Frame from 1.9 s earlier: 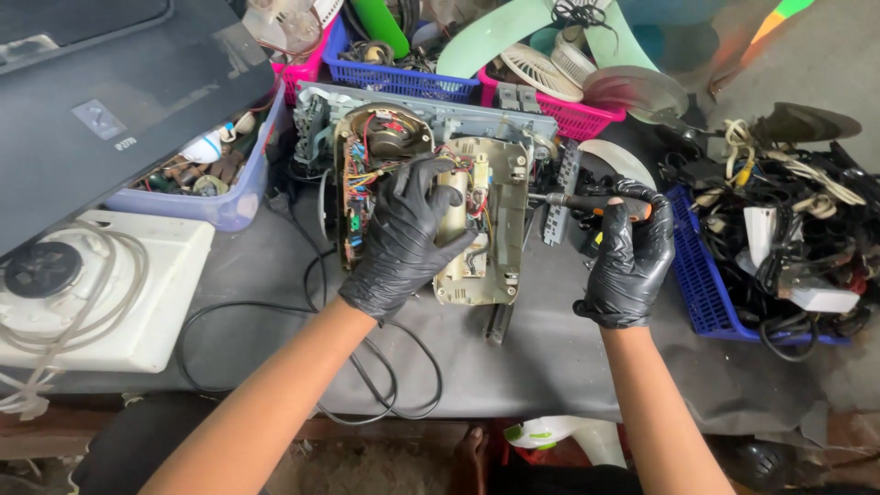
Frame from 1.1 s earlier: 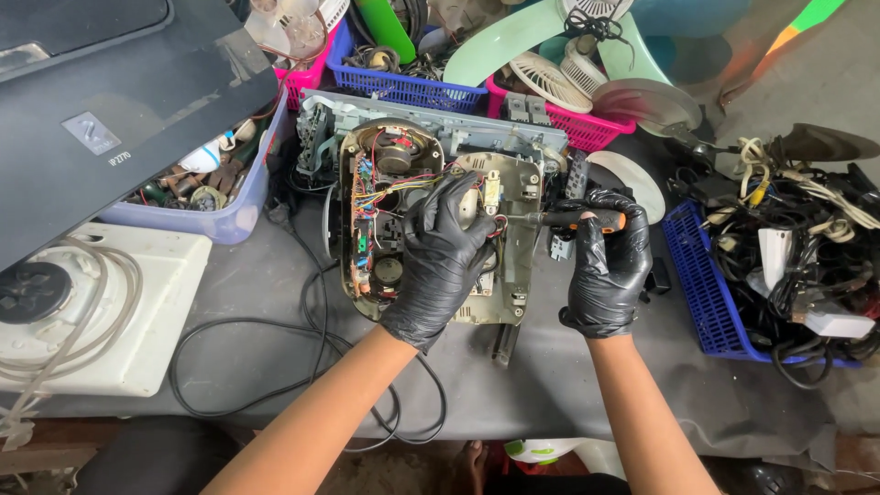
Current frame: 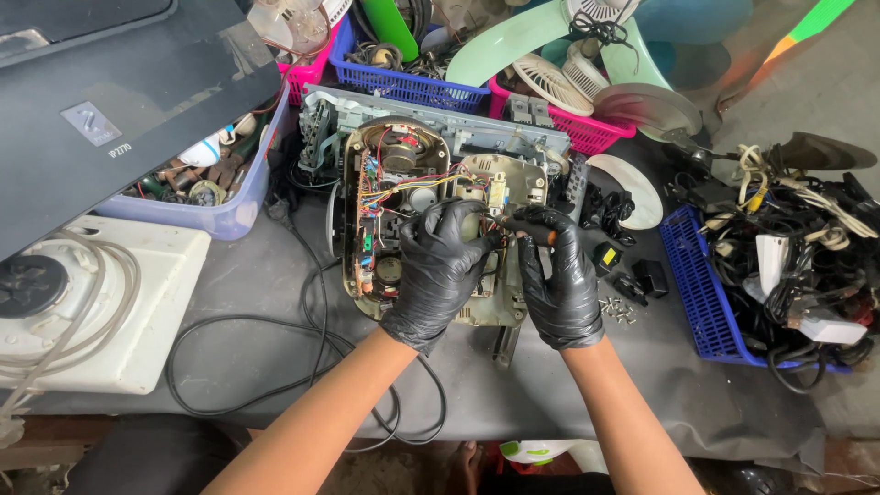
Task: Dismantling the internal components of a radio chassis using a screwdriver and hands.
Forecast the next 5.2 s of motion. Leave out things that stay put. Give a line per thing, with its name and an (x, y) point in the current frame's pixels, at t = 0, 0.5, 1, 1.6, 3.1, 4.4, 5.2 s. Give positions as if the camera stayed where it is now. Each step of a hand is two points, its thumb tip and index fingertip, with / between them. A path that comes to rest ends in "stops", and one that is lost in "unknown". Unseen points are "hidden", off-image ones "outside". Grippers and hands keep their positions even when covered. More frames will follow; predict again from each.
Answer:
small black and orange screwdriver: (528, 230) (521, 227) (523, 224) (504, 224) (498, 221) hidden hidden
left hand: (481, 254)/(495, 241) (484, 254)/(493, 243) (485, 252)/(494, 244) (502, 243)/(493, 220) (498, 247)/(493, 222) (482, 243)/(482, 209) (486, 240)/(483, 208)
right hand: (518, 228)/(526, 216) (510, 226)/(518, 214) (512, 221)/(518, 208) (493, 228)/(499, 209) (491, 231)/(493, 208) (484, 240)/(489, 214) (488, 239)/(497, 208)

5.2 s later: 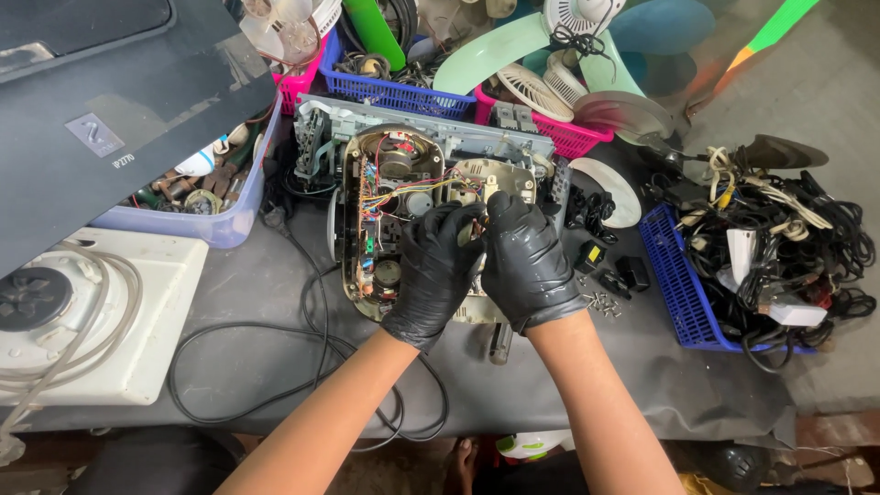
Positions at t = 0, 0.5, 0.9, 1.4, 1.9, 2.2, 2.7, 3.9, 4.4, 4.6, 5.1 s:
right hand: (484, 239)/(492, 209) (485, 233)/(495, 215) (484, 234)/(485, 193) (482, 233)/(489, 236) (483, 237)/(485, 207) (484, 226)/(491, 203) (488, 230)/(496, 203) (489, 234)/(496, 204) (492, 235)/(498, 202) (494, 230)/(494, 199) (495, 235)/(493, 194)

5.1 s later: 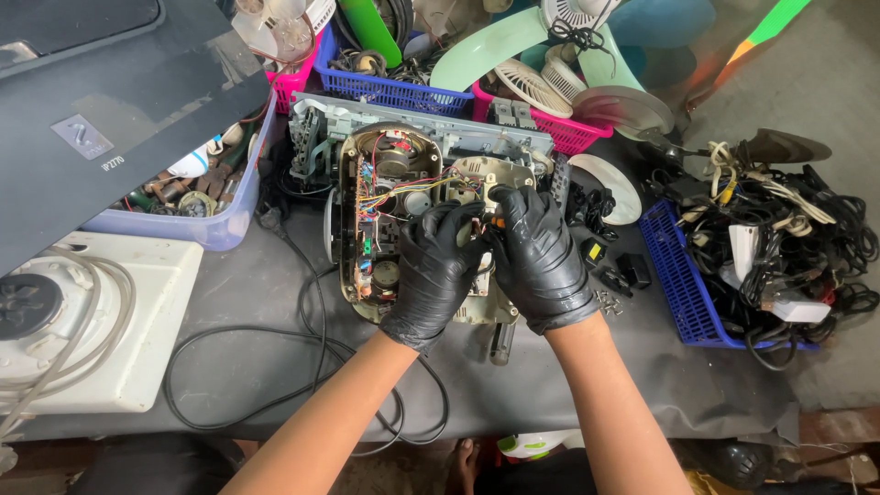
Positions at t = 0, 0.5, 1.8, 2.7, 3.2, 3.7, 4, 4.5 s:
small black and orange screwdriver: (496, 223) (492, 221) (499, 217) (499, 221) (501, 227) (509, 234) (513, 237) (586, 212)
right hand: (494, 234)/(492, 192) (495, 230)/(490, 195) (494, 228)/(497, 187) (496, 228)/(496, 193) (496, 231)/(491, 206) (503, 231)/(496, 212) (503, 228)/(498, 208) (588, 203)/(600, 198)

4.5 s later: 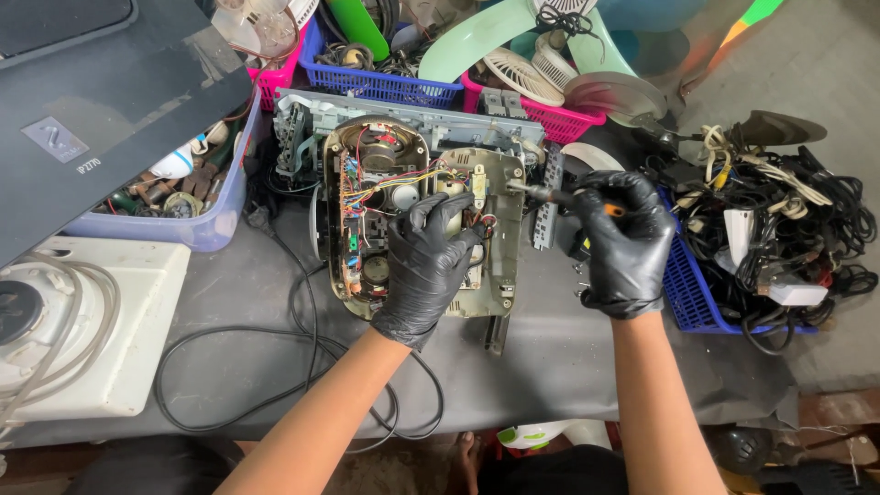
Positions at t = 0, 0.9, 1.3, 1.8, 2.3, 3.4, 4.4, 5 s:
small black and orange screwdriver: (575, 201) (556, 251) hidden hidden hidden (545, 252) hidden hidden
long screwdriver with clear handle: (499, 322) (499, 322) (499, 322) (525, 253) (558, 257) (596, 265) (618, 344) (599, 347)
left hand: (488, 238)/(481, 211) (479, 235)/(480, 229) (477, 234)/(480, 238) (485, 234)/(483, 218) (477, 236)/(480, 234) (486, 236)/(485, 220) (506, 232)/(486, 196) (505, 231)/(481, 201)
right hand: (576, 192)/(588, 186) (539, 244)/(551, 256) (524, 250)/(529, 247) (512, 248)/(519, 245) (546, 232)/(539, 241) (543, 241)/(539, 211) (526, 280)/(512, 257) (514, 268)/(514, 277)

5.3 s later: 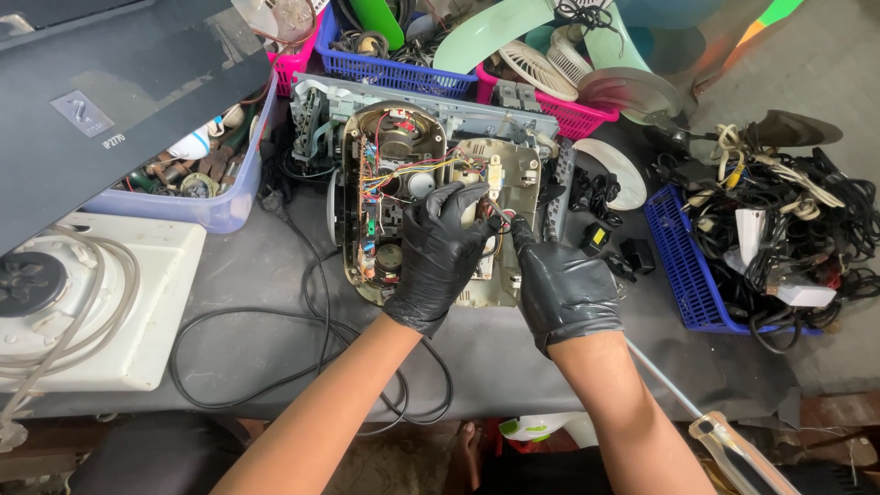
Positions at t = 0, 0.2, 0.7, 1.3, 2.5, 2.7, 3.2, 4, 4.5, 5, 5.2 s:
left hand: (523, 221)/(496, 190) (523, 224)/(497, 191) (518, 224)/(494, 188) (518, 219)/(494, 188) (512, 221)/(491, 188) (521, 220)/(497, 189) (512, 217)/(489, 186) (520, 220)/(494, 189) (517, 221)/(495, 190) (523, 221)/(497, 191) (504, 215)/(501, 197)
right hand: (537, 263)/(524, 242) (541, 267)/(521, 230) (529, 259)/(523, 261) (541, 269)/(520, 225) (540, 269)/(524, 242) (538, 264)/(521, 229) (540, 271)/(528, 256) (534, 263)/(528, 262) (539, 267)/(529, 253) (537, 270)/(532, 270) (549, 283)/(521, 228)

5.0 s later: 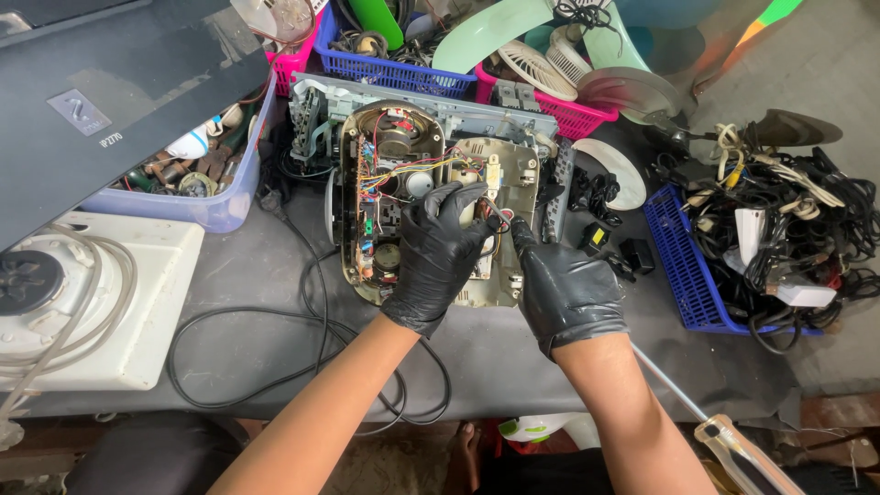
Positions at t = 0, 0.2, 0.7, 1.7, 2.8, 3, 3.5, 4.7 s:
long screwdriver with clear handle: (630, 340) (628, 340) (631, 343) (624, 339) (653, 290) (639, 269) (589, 201) (542, 230)
left hand: (520, 220)/(494, 191) (502, 215)/(498, 197) (514, 218)/(487, 188) (514, 222)/(487, 193) (496, 236)/(496, 215) (485, 235)/(494, 232) (494, 230)/(493, 218) (485, 232)/(486, 235)
right hand: (534, 270)/(529, 270) (547, 282)/(518, 227) (534, 263)/(534, 269) (538, 265)/(515, 218) (598, 241)/(591, 224) (591, 214)/(580, 193) (597, 153)/(594, 143) (551, 174)/(549, 169)

